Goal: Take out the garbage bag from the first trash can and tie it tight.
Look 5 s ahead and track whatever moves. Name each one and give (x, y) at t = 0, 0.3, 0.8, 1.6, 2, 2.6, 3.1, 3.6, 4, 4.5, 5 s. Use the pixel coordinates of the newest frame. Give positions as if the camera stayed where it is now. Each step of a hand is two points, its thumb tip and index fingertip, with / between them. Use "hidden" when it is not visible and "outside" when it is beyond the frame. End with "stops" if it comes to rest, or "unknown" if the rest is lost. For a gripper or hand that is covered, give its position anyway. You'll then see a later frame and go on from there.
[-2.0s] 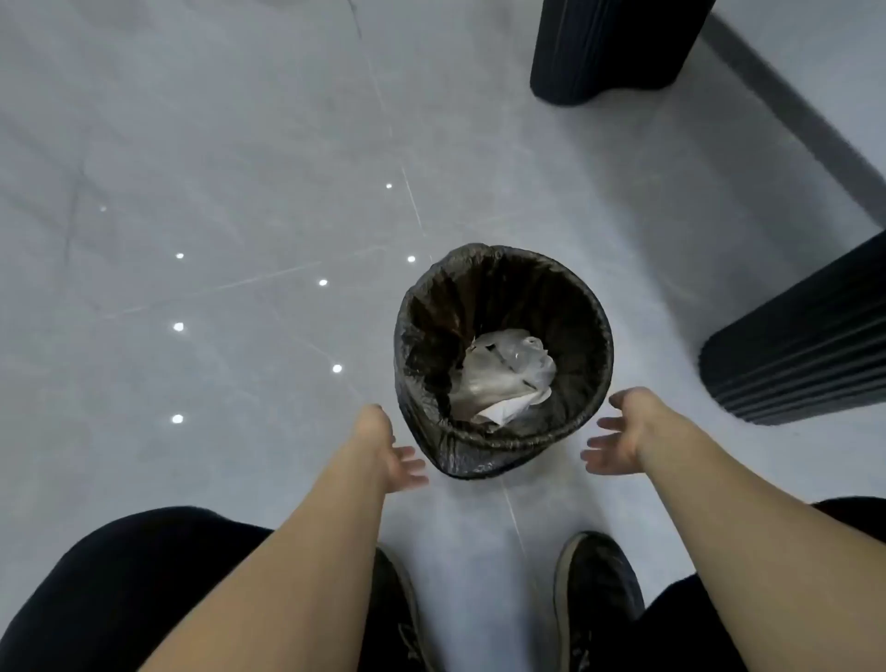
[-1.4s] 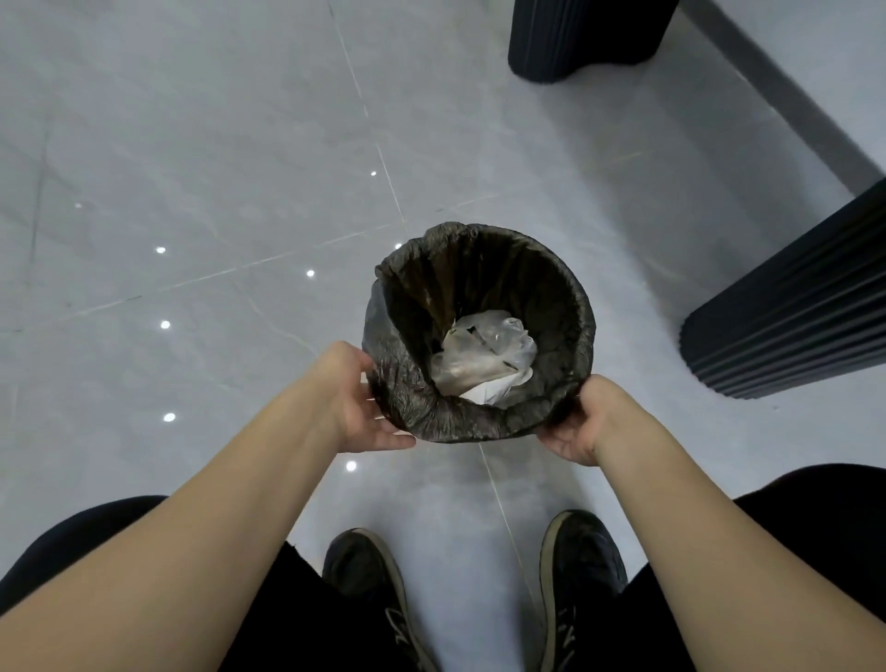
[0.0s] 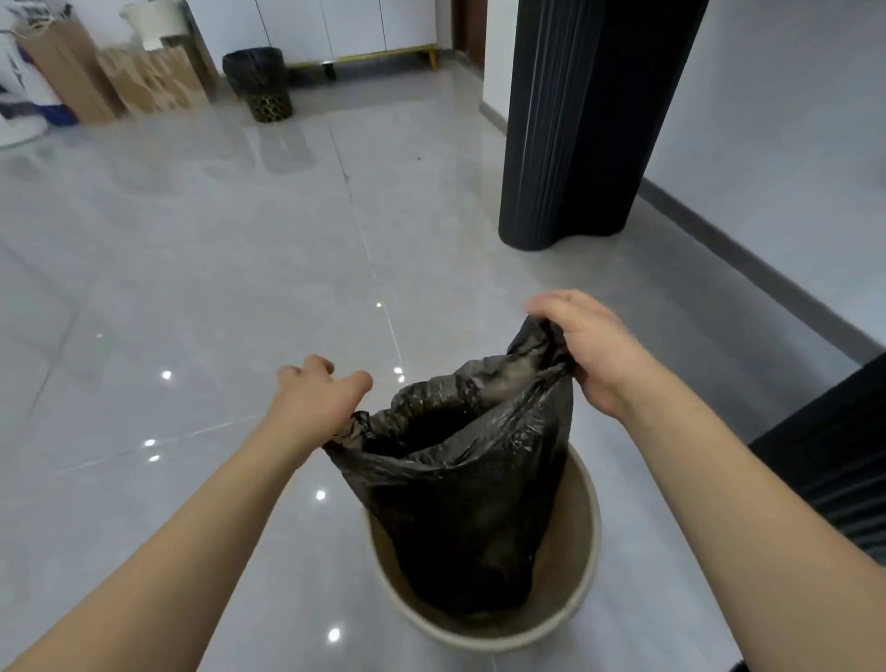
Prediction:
black garbage bag: (464, 478) (467, 494) (460, 425) (378, 327) (320, 380) (344, 384) (334, 429) (322, 419) (330, 465) (311, 489) (301, 407)
left hand: (365, 378)/(338, 375) (376, 447)/(362, 451) (334, 268)/(308, 247) (234, 315)/(230, 301) (177, 353)/(170, 347) (313, 424)/(294, 390) (279, 397)/(284, 390) (219, 420)/(229, 413) (288, 546)/(248, 494) (206, 499)/(212, 505) (232, 498)/(241, 477)
right hand: (518, 306)/(526, 311) (570, 377)/(556, 382) (537, 199)/(520, 177) (453, 225)/(427, 229) (379, 216)/(351, 216) (385, 277)/(369, 272) (360, 405)/(328, 348) (379, 321)/(378, 325) (373, 391)/(390, 392) (335, 452)/(389, 454) (336, 355)/(340, 358)

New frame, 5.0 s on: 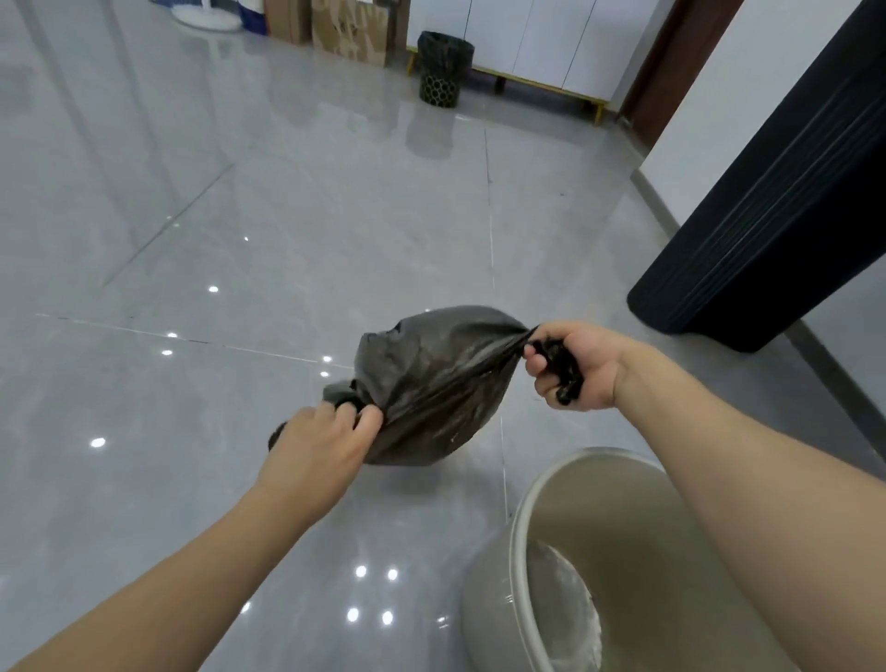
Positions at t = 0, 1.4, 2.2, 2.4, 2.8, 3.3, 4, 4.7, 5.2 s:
black garbage bag: (432, 385) (454, 424) (427, 445) (429, 431) (428, 444) (459, 431) (426, 468) (424, 467) (438, 460)
left hand: (331, 449)/(350, 431) (402, 439)/(413, 437) (384, 400)/(400, 407) (391, 370)/(409, 369) (412, 337)/(421, 339) (409, 351)/(419, 354) (393, 377)/(406, 374) (428, 382)/(424, 381) (407, 412)/(409, 374)
right hand: (524, 351)/(530, 356) (476, 372)/(486, 335) (465, 426)/(462, 414) (471, 406)/(467, 385) (433, 403)/(428, 404) (439, 403)/(458, 402) (429, 420)/(444, 421) (481, 405)/(441, 382) (482, 428)/(455, 426)

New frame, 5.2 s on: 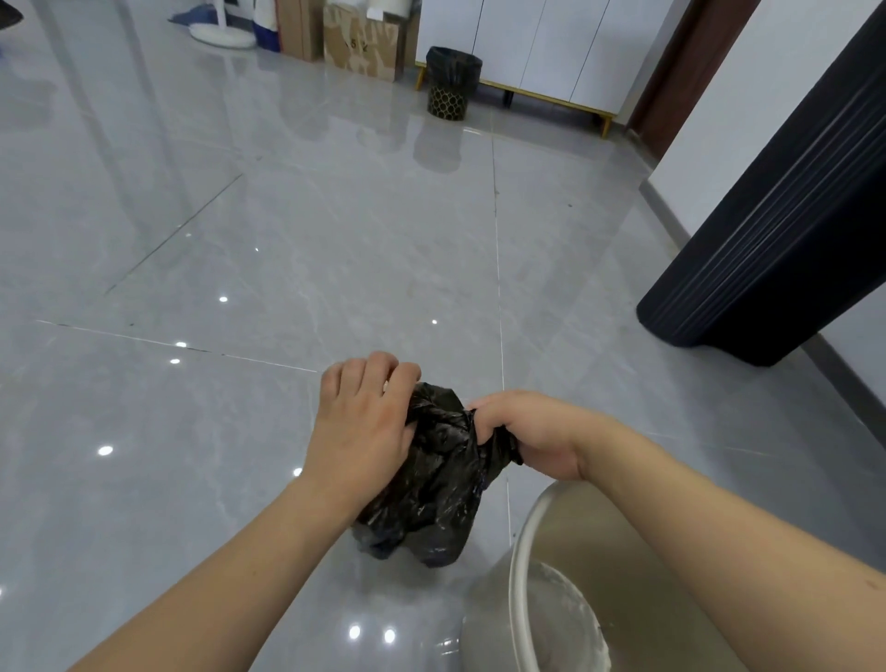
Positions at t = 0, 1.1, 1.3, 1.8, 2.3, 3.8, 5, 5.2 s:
black garbage bag: (435, 478) (427, 477) (427, 479) (452, 488) (444, 461) (455, 473) (465, 484) (470, 467)
left hand: (403, 425)/(406, 386) (319, 407)/(311, 428) (389, 423)/(358, 446) (437, 424)/(422, 443) (412, 368)/(407, 389) (432, 374)/(442, 386) (450, 398)/(462, 392) (453, 388)/(454, 377)
right hand: (481, 445)/(453, 441) (494, 404)/(538, 421) (488, 390)/(508, 430) (454, 442)/(457, 445) (446, 429)/(451, 430) (477, 411)/(460, 398) (485, 402)/(468, 403) (490, 404)/(471, 408)

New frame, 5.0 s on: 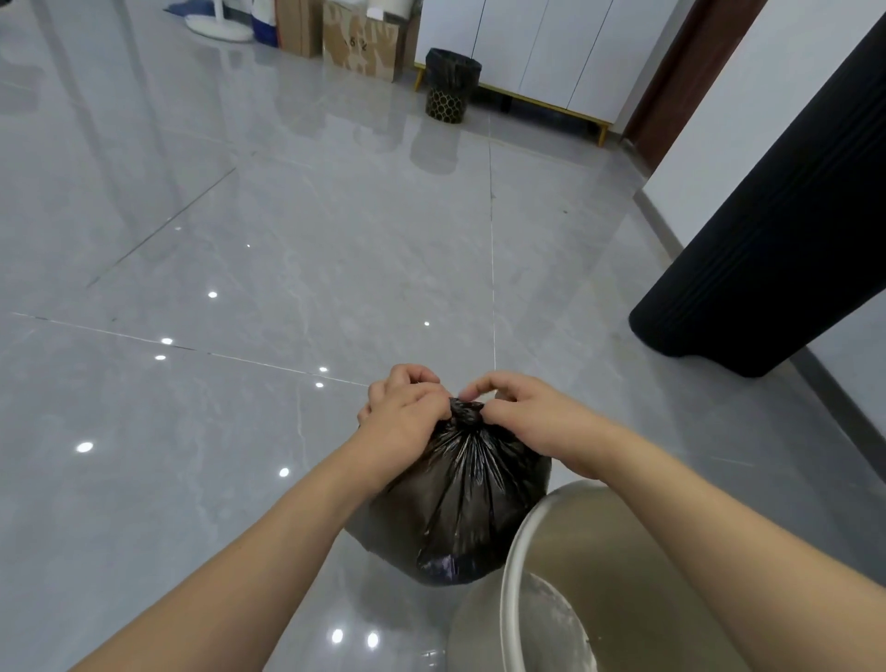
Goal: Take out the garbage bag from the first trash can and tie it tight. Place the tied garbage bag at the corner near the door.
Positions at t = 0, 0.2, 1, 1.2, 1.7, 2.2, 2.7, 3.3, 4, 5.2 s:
black garbage bag: (457, 495) (462, 478) (474, 444) (485, 415) (798, 3) hidden hidden outside outside outside
left hand: (444, 405)/(455, 400) (447, 394)/(448, 384) (402, 385)/(386, 407) (424, 354)/(426, 363) (632, 22)/(657, 22) unknown
right hand: (479, 410)/(462, 411) (484, 413)/(465, 417) (524, 373)/(496, 373) (539, 364)/(517, 369) (814, 9)/(768, 27) unknown

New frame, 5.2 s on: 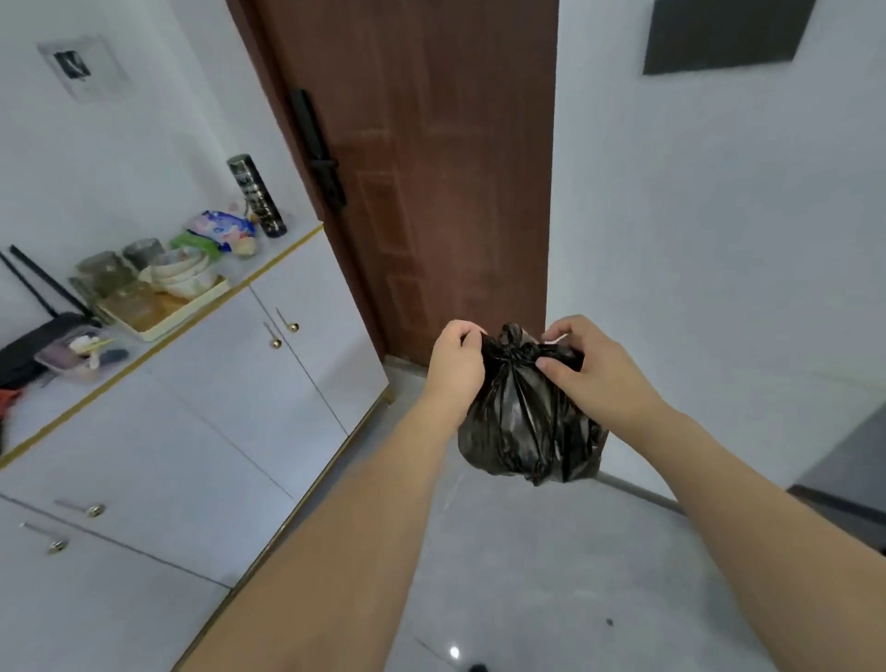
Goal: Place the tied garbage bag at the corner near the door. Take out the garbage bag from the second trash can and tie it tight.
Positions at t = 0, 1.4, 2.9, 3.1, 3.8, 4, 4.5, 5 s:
black garbage bag: (529, 412) (663, 550) (682, 534) (682, 534) (682, 534) (682, 534) hidden hidden
left hand: (471, 331)/(489, 336) (645, 518)/(649, 522) (701, 368)/(692, 353) (723, 256)/(706, 236) (535, 265)/(516, 239) (395, 294)/(377, 268) outside outside
right hand: (540, 358)/(543, 341) (677, 544)/(671, 539) (768, 404)/(788, 386) (812, 306)/(837, 282) (634, 290)/(646, 247) (505, 308)/(510, 264) (104, 453)/(93, 399) (77, 536)/(70, 500)

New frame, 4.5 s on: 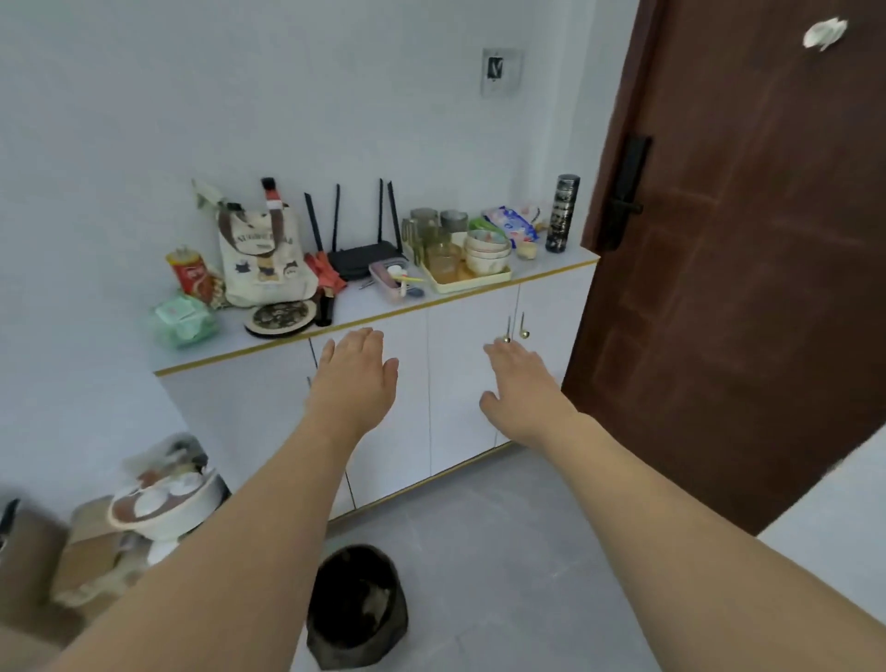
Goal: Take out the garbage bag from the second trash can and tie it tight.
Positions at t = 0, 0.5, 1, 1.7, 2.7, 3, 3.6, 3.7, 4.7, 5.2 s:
black garbage bag: (356, 605) (356, 605) (356, 605) (356, 605) (350, 599) (354, 594) (356, 590) (358, 590) (397, 564) (435, 596)
left hand: (390, 360)/(377, 335) (299, 419)/(292, 401) (315, 610)/(306, 598) outside/(331, 669) (311, 606)/(313, 600) (314, 590)/(312, 588) (327, 607)/(321, 614) (333, 602)/(318, 609) (373, 576)/(381, 575) (405, 594)/(406, 604)
right hand: (488, 388)/(488, 340) (380, 421)/(380, 391) (385, 588)/(390, 572) (403, 627)/(411, 636) (388, 582)/(384, 582) (393, 563)/(386, 567) (387, 577)/(391, 582) (388, 571)/(392, 577) (434, 530)/(433, 530) (463, 550)/(461, 556)

